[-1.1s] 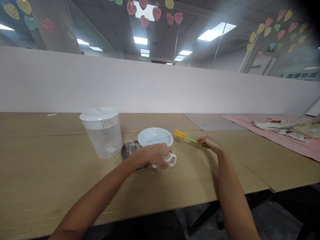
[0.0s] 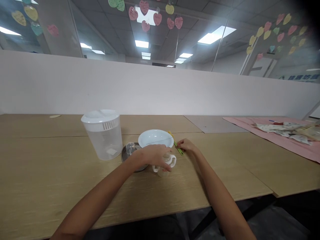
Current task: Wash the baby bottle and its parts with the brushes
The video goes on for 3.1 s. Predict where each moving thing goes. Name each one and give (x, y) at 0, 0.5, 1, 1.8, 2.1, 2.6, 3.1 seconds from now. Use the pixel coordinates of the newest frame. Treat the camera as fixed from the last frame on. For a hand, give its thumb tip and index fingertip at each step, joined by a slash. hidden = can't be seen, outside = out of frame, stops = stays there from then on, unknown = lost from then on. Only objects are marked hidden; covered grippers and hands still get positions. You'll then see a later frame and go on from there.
yellow sponge brush with green handle: (177, 145) (180, 151) stops
thin wire straw brush: (158, 141) (158, 141) (158, 142) (162, 139) (171, 133) stops
bottle nipple with weighted straw: (132, 159) (132, 159) (131, 160) (131, 146) (149, 135) (153, 135) (154, 135)
left hand: (173, 171)/(174, 153) (146, 136)/(144, 139) (136, 156)/(138, 155) (135, 141)/(137, 140) (148, 130)/(150, 130) (153, 130)/(155, 130) (154, 131)/(156, 131)
right hand: (177, 147)/(178, 149) (179, 137)/(179, 141) (172, 138)/(172, 139) (174, 137)/(176, 140) (187, 129)/(188, 131) stops

